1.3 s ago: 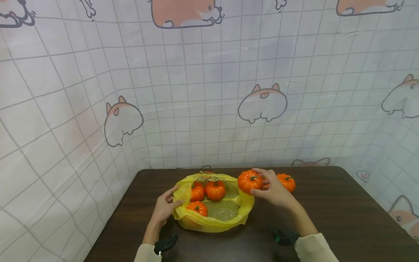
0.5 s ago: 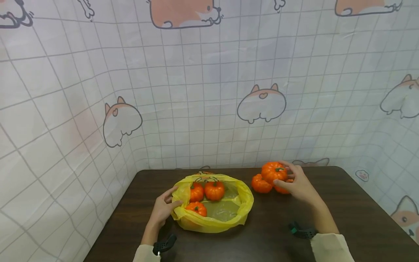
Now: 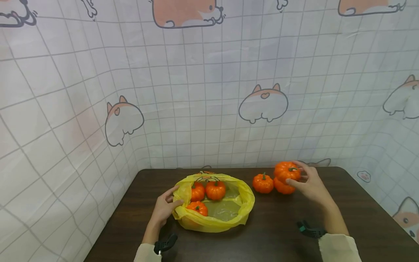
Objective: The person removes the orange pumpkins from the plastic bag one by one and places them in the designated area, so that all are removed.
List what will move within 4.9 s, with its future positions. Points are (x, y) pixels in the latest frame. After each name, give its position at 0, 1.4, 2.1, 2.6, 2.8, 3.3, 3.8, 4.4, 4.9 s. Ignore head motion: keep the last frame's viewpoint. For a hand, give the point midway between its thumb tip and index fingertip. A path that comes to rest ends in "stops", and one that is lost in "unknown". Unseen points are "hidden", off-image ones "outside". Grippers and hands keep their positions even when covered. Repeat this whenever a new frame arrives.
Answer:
small orange pumpkin: (287, 173) (309, 181) (309, 187) (308, 187) (308, 187) (307, 187) stops
right hand: (285, 169) (307, 177) (308, 183) (307, 182) (307, 181) (306, 181) (305, 182) (305, 182) (307, 178)

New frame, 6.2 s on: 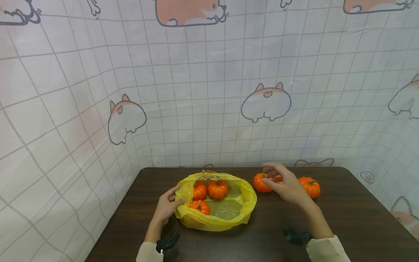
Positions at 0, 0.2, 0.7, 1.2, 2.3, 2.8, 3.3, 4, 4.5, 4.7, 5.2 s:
small orange pumpkin: (200, 210) (200, 210) (200, 210) (200, 210) (200, 210) (200, 210) (199, 208) (200, 208) (201, 205) (202, 202) (205, 198)
right hand: (259, 171) (249, 177) (227, 192) (216, 202) (203, 199) (201, 203) (202, 203) (202, 204) (204, 199) (205, 197) (208, 193)

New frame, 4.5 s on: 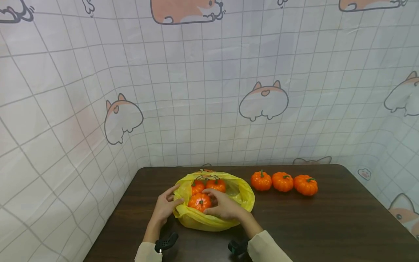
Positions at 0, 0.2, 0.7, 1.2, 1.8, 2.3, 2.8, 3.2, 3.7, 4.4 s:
small orange pumpkin: (200, 204) (201, 201) (203, 197) (203, 193) (212, 188) (223, 191) (238, 192) (249, 193) (262, 190) (271, 191)
right hand: (202, 198) (203, 196) (206, 192) (207, 188) (215, 184) (224, 185) (239, 187) (251, 188) (264, 185) (272, 185)

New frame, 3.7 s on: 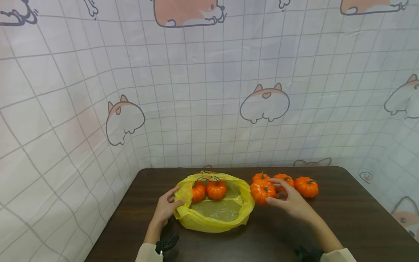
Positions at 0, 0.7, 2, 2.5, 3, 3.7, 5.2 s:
small orange pumpkin: (263, 192) (271, 193) (277, 198) stops
right hand: (264, 187) (272, 187) (277, 192) (277, 193) (277, 193) (276, 185) (219, 192)

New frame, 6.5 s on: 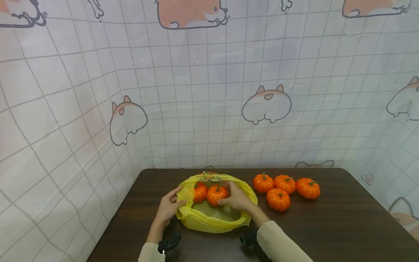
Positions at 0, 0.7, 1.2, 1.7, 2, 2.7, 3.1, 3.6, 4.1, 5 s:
small orange pumpkin: (217, 196) (218, 197) (223, 197) (231, 199) (237, 200) (248, 198) (252, 196) (260, 191) (271, 185) (288, 184)
right hand: (220, 191) (218, 192) (224, 192) (231, 194) (236, 194) (249, 192) (252, 191) (260, 186) (270, 181) (287, 179)

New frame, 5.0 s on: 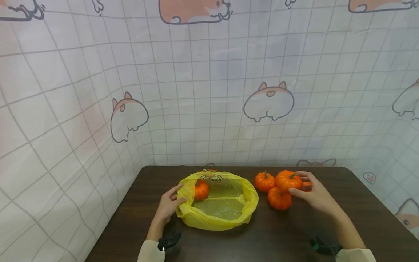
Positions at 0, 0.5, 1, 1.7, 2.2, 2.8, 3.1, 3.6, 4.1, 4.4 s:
small orange pumpkin: (289, 183) (298, 183) (302, 187) (306, 192) (305, 194) (304, 198) (304, 199) stops
right hand: (289, 178) (297, 180) (302, 182) (305, 189) (305, 190) (304, 194) stops

